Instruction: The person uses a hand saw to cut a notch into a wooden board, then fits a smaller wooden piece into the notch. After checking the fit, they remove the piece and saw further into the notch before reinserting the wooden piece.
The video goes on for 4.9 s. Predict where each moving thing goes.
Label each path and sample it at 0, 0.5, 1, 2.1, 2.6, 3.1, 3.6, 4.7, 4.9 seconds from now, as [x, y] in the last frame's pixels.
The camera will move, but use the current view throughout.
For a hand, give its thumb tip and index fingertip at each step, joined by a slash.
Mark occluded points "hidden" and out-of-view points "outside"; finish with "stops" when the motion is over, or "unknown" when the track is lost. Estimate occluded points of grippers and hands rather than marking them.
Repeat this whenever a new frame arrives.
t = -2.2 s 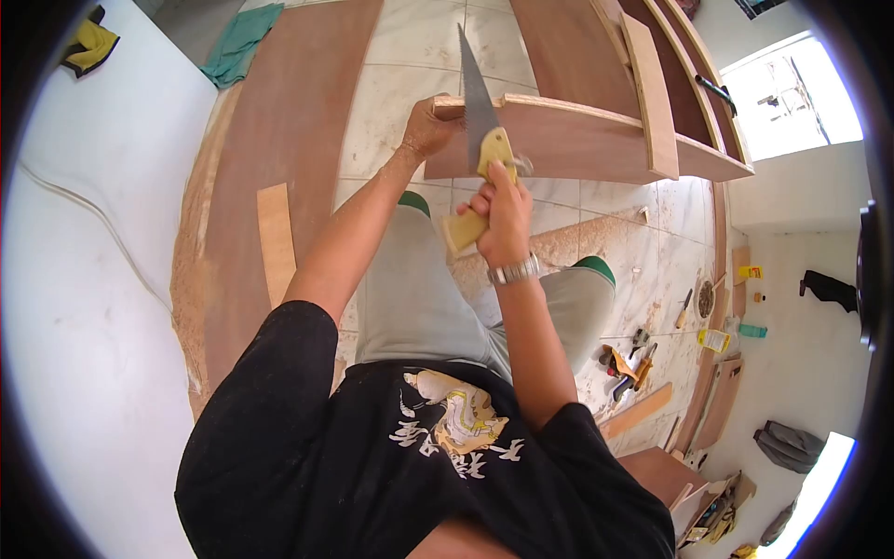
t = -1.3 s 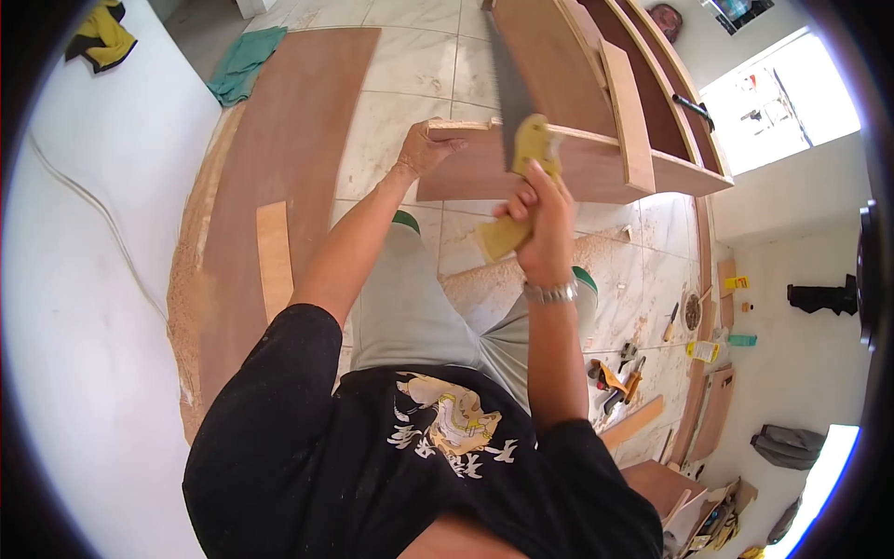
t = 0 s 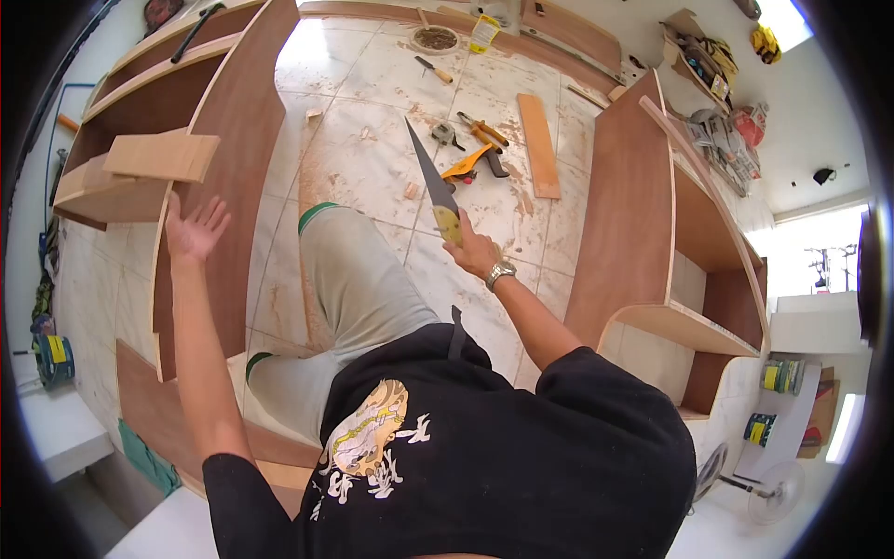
hand saw with yellow handle: [439, 198] [446, 266] [309, 368] stops
short light plywood strip: [161, 155] [148, 230] [180, 363] [185, 351] [176, 428] [178, 413] [170, 429] [178, 412] [179, 413]
left hand: [172, 190]/[199, 206] [179, 261]/[190, 248] [233, 388]/[238, 372] [134, 372]/[139, 360] [173, 467]/[174, 460] [171, 446]/[174, 440] [153, 427]/[155, 420] [167, 401]/[175, 410] [168, 401]/[176, 407]
right hand: [449, 247]/[464, 209] [460, 265]/[464, 247] [226, 361]/[208, 334] [227, 360]/[222, 338] [170, 355]/[158, 339] [149, 333]/[145, 326] [146, 373]/[129, 357] [159, 341]/[145, 329] [162, 341]/[149, 329]

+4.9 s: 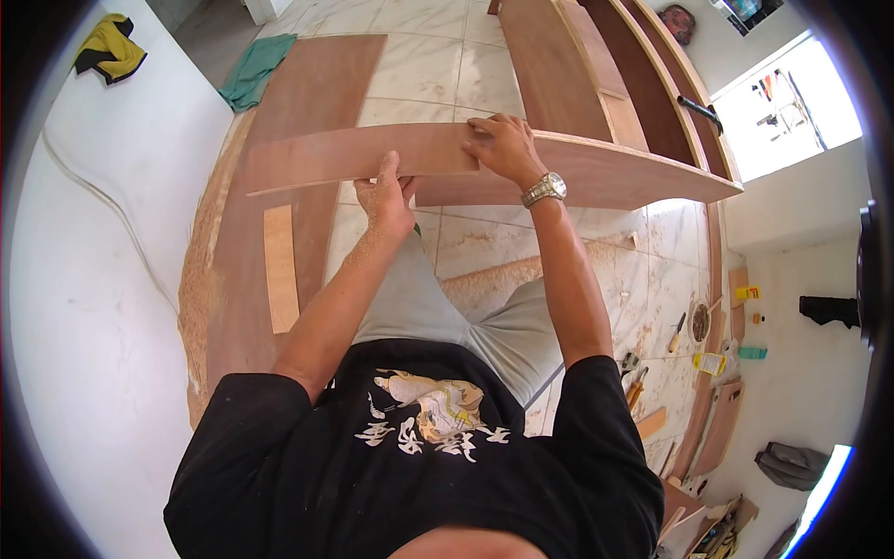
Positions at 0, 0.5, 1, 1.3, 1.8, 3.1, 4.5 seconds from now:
short light plywood strip: [363, 152] [367, 92] [458, 119] [479, 89] [513, 109] stops
left hand: [395, 153]/[379, 156] [368, 108]/[362, 93] [415, 87]/[458, 121] [358, 73]/[387, 85] [426, 100]/[431, 107] [436, 106]/[438, 111] [434, 102]/[433, 103]
right hand: [465, 148]/[471, 126] [488, 109]/[493, 90] [567, 91]/[564, 93] [577, 103]/[577, 105] [603, 125]/[604, 123] [606, 129]/[610, 131] [611, 134]/[610, 129]

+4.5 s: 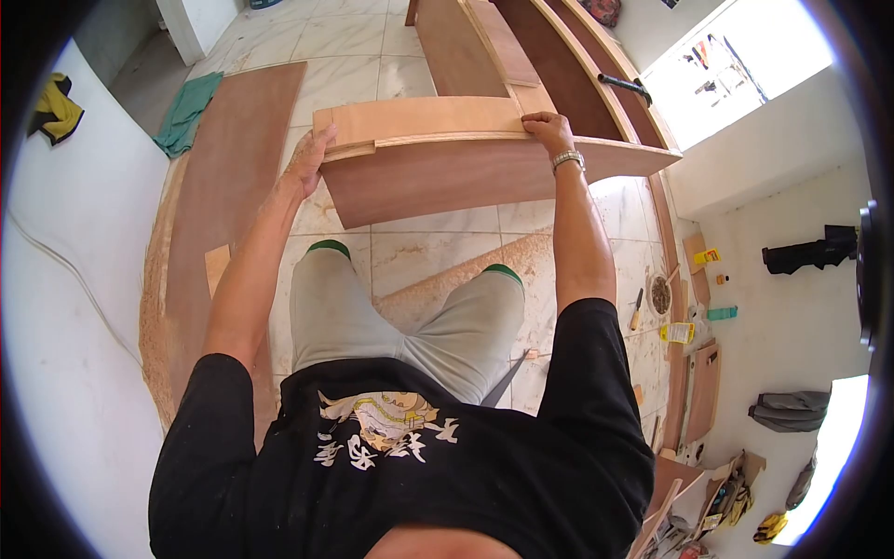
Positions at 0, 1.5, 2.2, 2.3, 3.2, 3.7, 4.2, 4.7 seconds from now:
short light plywood strip: [422, 119] [414, 119] [416, 118] [416, 118] [447, 80] [483, 116] [486, 123] [496, 123]
left hand: [335, 124]/[338, 125] [325, 121]/[342, 123] [329, 112]/[337, 117] [330, 111]/[330, 110] [339, 96]/[330, 74] [409, 109]/[398, 93] [397, 107]/[381, 101] [421, 488]/[490, 506]
right hand: [524, 123]/[523, 119] [412, 158]/[409, 95] [411, 156]/[408, 96] [411, 155]/[408, 97] [507, 360]/[516, 369] [464, 416]/[489, 419] [475, 418]/[484, 422] [497, 392]/[502, 397]

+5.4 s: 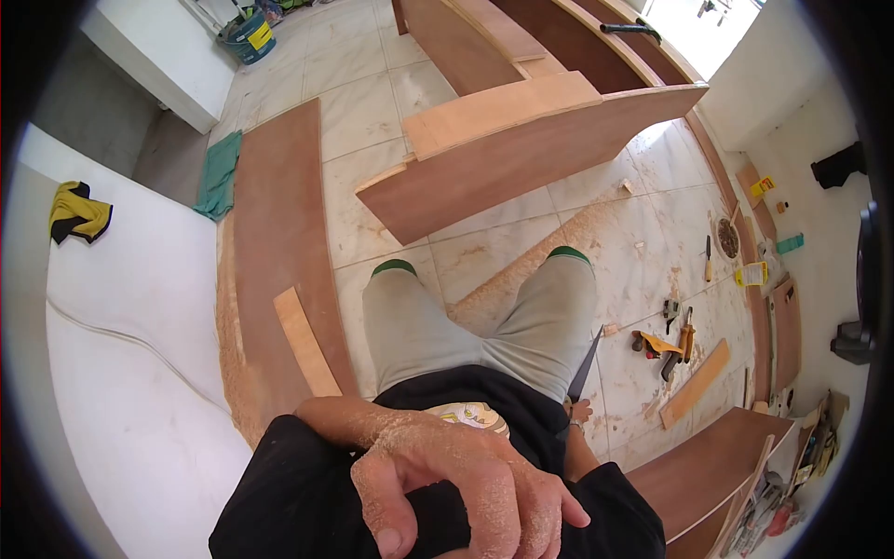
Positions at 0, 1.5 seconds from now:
hand saw with yellow handle: [577, 384] [626, 387]
short light plywood strip: [500, 109] [524, 105]
left hand: [378, 546]/outside [485, 134]/[498, 91]
right hand: [558, 405]/[584, 403] [600, 390]/[607, 394]

